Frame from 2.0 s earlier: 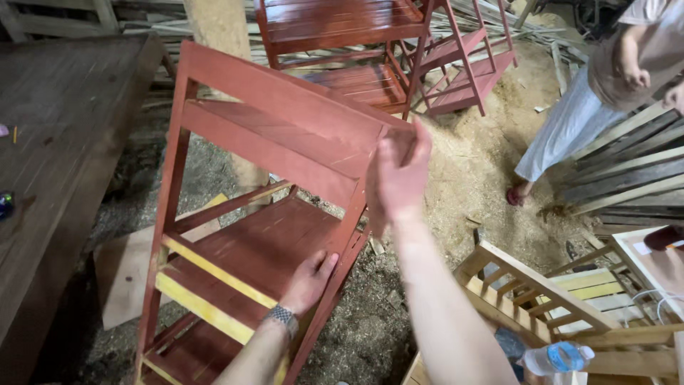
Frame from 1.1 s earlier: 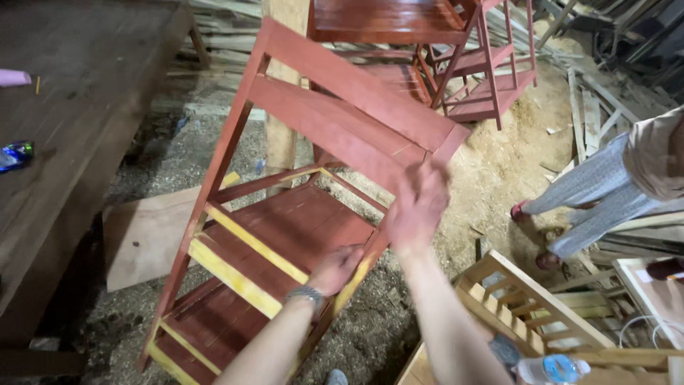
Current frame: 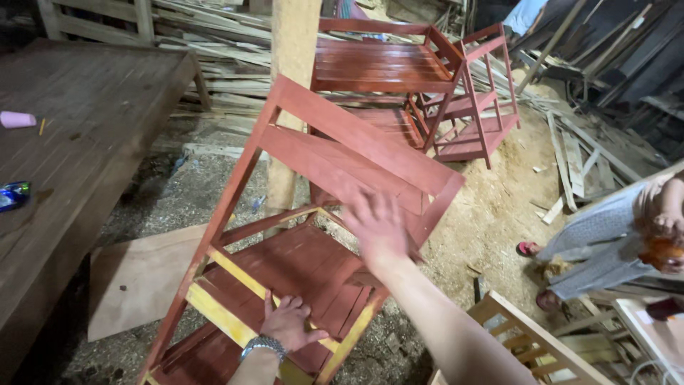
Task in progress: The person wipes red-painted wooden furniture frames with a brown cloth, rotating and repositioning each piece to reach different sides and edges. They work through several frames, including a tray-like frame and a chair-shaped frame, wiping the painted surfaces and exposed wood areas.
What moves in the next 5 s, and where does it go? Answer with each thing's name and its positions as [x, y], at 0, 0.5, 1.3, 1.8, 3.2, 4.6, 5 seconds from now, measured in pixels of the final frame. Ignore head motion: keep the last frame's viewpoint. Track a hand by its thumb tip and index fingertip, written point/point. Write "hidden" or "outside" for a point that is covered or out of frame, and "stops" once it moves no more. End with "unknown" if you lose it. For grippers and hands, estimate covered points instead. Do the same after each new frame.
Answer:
partly red-painted wooden shelf frame: [305, 246] [306, 246] [307, 247] [306, 249] [315, 245] [311, 232] [312, 228]
brown cloth: [390, 241] [351, 207] [326, 190] [385, 260] [247, 301] [202, 264] [206, 257]
left hand: [326, 337]/[307, 311] [328, 339]/[309, 315] [329, 340]/[310, 315] [331, 333]/[315, 307] [238, 305]/[231, 296] [234, 251]/[193, 254] [237, 245]/[194, 243]
right hand: [369, 238]/[346, 209] [324, 210]/[305, 186] [300, 188]/[283, 169] [399, 239]/[386, 204] [276, 320]/[285, 283] [280, 315]/[286, 293] [278, 316]/[289, 289]

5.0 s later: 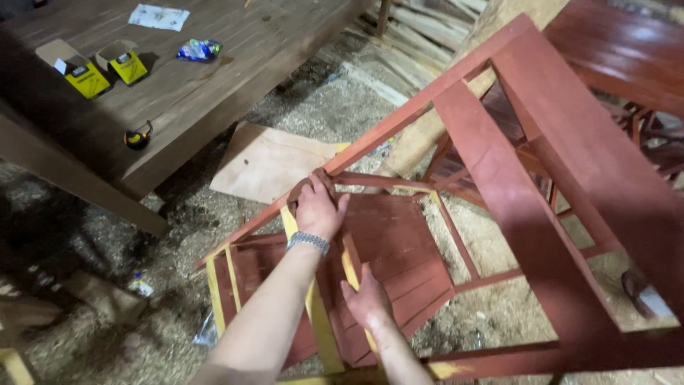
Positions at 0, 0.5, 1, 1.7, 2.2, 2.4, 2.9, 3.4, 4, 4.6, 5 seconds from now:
partly red-painted wooden shelf frame: [425, 219] [422, 223] [427, 221] [428, 218] [427, 221] [421, 218] [412, 216] stops
brown cloth: [312, 188] [322, 200] [315, 207] [333, 241] [328, 217] [336, 256] [310, 181] [306, 204] [273, 201] [273, 226] [291, 207]
left hand: [344, 193]/[309, 169] [338, 198]/[322, 182] [335, 217]/[322, 195] [345, 256]/[340, 218] [340, 237]/[342, 205] [333, 254]/[332, 245] [324, 178]/[308, 165] [295, 171]/[288, 175] [242, 175]/[255, 169] [287, 212]/[281, 203] [319, 206]/[313, 189]
right hand: [344, 282]/[368, 262] [345, 280]/[368, 260] [343, 281]/[368, 260] [345, 284]/[368, 264] [348, 283]/[371, 262] [343, 280]/[368, 252] [333, 234]/[343, 218] [333, 238]/[347, 220] [336, 239]/[352, 222] [331, 230]/[356, 211] [332, 231]/[356, 212]

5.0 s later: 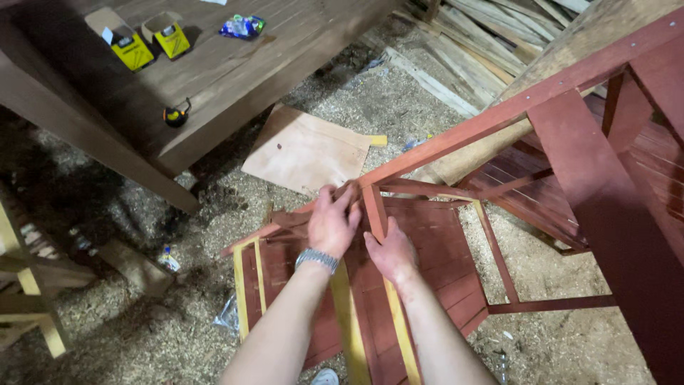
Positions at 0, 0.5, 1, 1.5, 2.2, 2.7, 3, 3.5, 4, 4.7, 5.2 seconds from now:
brown cloth: [326, 205] [345, 190] [340, 202] [332, 222] [327, 206] [326, 231] [340, 255] [329, 218] [328, 223] [332, 250] [338, 234]
left hand: [356, 207]/[351, 188] [358, 195]/[352, 185] [349, 196]/[344, 186] [334, 206]/[328, 196] [344, 204]/[338, 191] [319, 220]/[318, 198] [338, 252]/[341, 232] [320, 200]/[313, 190] [322, 210]/[318, 198] [327, 234]/[321, 218] [340, 220]/[336, 203]
right hand: [365, 234]/[392, 215] [364, 233]/[391, 215] [365, 233]/[391, 216] [362, 234]/[387, 216] [364, 233]/[378, 217] [364, 233]/[381, 216] [364, 229]/[385, 212] [367, 230]/[393, 211] [373, 235]/[387, 221] [370, 234]/[395, 216] [366, 234]/[394, 214]

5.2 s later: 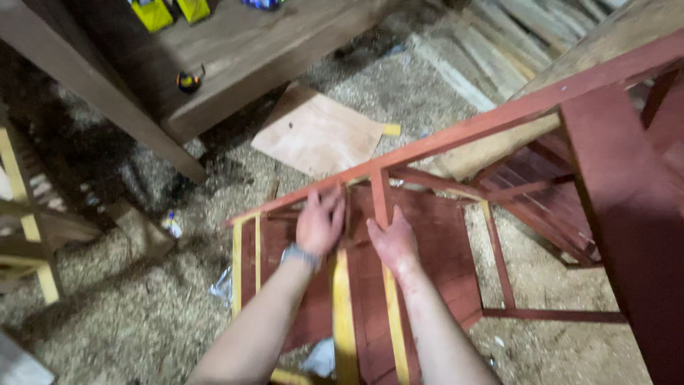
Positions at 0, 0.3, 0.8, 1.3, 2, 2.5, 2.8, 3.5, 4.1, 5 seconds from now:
partly red-painted wooden shelf frame: [460, 227] [460, 230] [460, 232] [457, 233] [460, 238] [460, 243] [459, 249] [455, 260] [449, 263] [440, 265]
brown cloth: [340, 216] [331, 208] [329, 193] [334, 205] [349, 238] [335, 203] [360, 268] [354, 305] [351, 283] [333, 299]
left hand: [344, 203]/[342, 185] [340, 195]/[342, 184] [327, 173]/[316, 169] [329, 189]/[317, 182] [359, 240]/[356, 219] [355, 207]/[357, 195] [366, 278]/[367, 264] [358, 306]/[355, 284] [354, 280]/[349, 262] [343, 280]/[337, 266]
right hand: [368, 220]/[399, 204] [368, 222]/[393, 202] [372, 220]/[401, 205] [379, 221]/[408, 207] [379, 220]/[413, 208] [419, 234]/[414, 238] [436, 271]/[424, 271] [422, 267]/[418, 268] [416, 267]/[414, 268] [419, 266]/[418, 261]

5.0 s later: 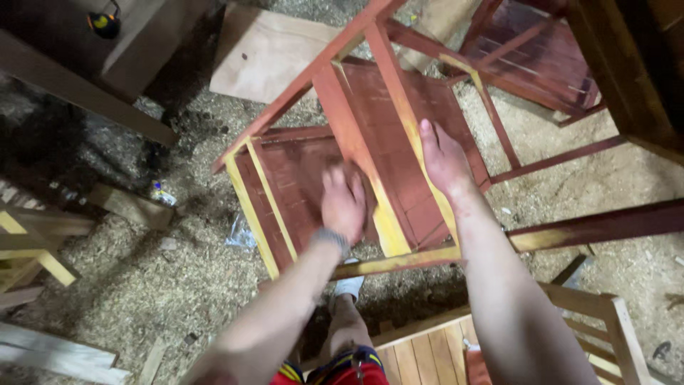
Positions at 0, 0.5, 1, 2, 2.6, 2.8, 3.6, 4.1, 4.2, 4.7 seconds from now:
partly red-painted wooden shelf frame: [447, 118] [446, 116] [446, 114] [450, 114] [452, 111] [451, 112] [450, 118] [446, 122] [448, 122] [438, 142]
brown cloth: [347, 190] [335, 115] [349, 180] [358, 128] [383, 196] [349, 108] [351, 112] [414, 231] [397, 219] [400, 244]
left hand: [353, 169]/[342, 159] [341, 100]/[327, 97] [307, 151]/[328, 140] [370, 122]/[336, 104] [399, 198]/[381, 175] [360, 107]/[336, 86] [359, 108]/[335, 92] [419, 258]/[418, 239] [406, 233]/[410, 219] [409, 258]/[405, 240]
right hand: [426, 123]/[422, 126] [426, 126]/[423, 130] [435, 123]/[430, 124] [437, 128]/[432, 131] [440, 131]/[435, 145] [442, 132]/[436, 145] [448, 147]/[432, 173] [447, 174]/[448, 184] [437, 174]/[444, 168] [436, 172]/[435, 172]

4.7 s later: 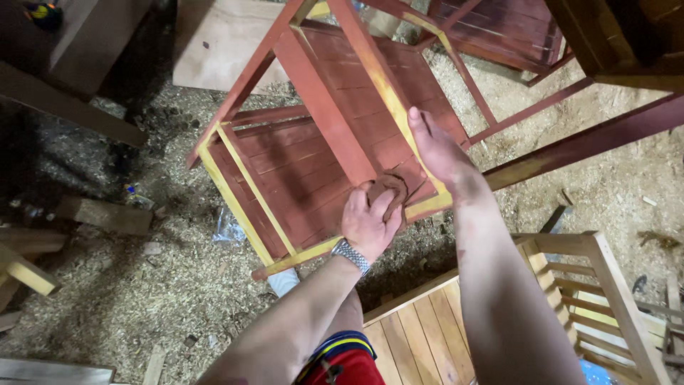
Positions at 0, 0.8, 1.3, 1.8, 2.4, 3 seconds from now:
partly red-painted wooden shelf frame: [411, 86] [410, 83] [413, 84] [410, 78] [395, 78] [392, 86]
brown cloth: [388, 196] [378, 198] [374, 202] [360, 206] [354, 202] [321, 212]
left hand: [398, 207]/[392, 190] [386, 207]/[379, 187] [378, 213]/[366, 194] [370, 217]/[356, 197] [361, 205]/[342, 197] [353, 207]/[329, 201]
right hand: [414, 113]/[412, 120] [405, 107]/[401, 123] [400, 114]/[406, 129] [402, 112]/[407, 126] [405, 99]/[392, 113] [384, 85]/[374, 97]

